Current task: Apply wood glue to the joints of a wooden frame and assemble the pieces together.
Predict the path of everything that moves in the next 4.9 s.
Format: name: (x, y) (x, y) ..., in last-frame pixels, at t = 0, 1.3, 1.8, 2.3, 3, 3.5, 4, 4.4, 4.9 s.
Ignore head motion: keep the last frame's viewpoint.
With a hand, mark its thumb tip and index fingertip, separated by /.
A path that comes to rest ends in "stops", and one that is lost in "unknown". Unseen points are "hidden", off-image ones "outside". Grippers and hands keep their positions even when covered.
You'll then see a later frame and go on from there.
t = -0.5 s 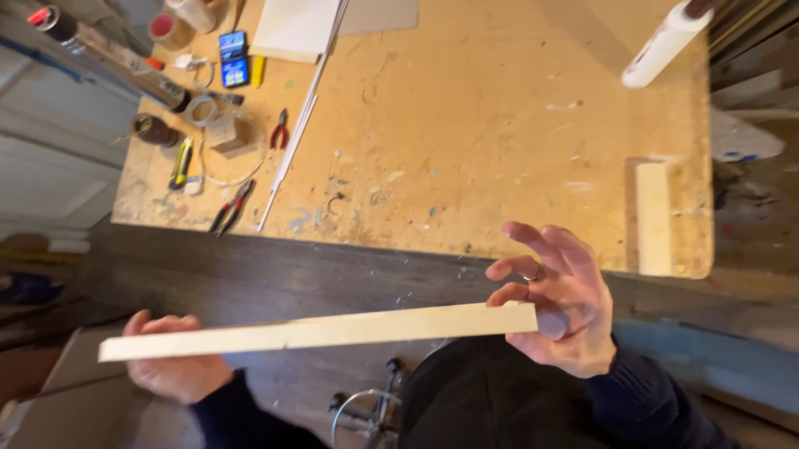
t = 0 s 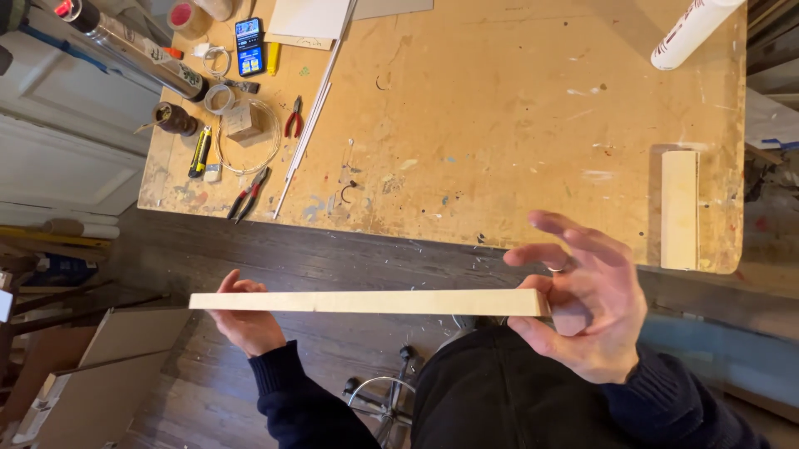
light wooden frame: (350, 302) (281, 359) (266, 362) (267, 361) (272, 357) (290, 332) (293, 331) (288, 335) (285, 342)
left hand: (204, 305)/(234, 275) (394, 359)/(415, 311) (389, 366)/(406, 309) (395, 367)/(414, 314) (400, 370)/(421, 316) (419, 329)/(430, 284) (414, 337)/(444, 282) (412, 339)/(444, 287) (410, 347)/(442, 293)
right hand: (518, 325)/(568, 231) (561, 406)/(593, 294) (588, 435)/(529, 293) (606, 443)/(522, 296) (642, 439)/(599, 294) (575, 367)/(623, 281) (573, 406)/(602, 311) (643, 425)/(619, 310) (622, 443)/(563, 288)

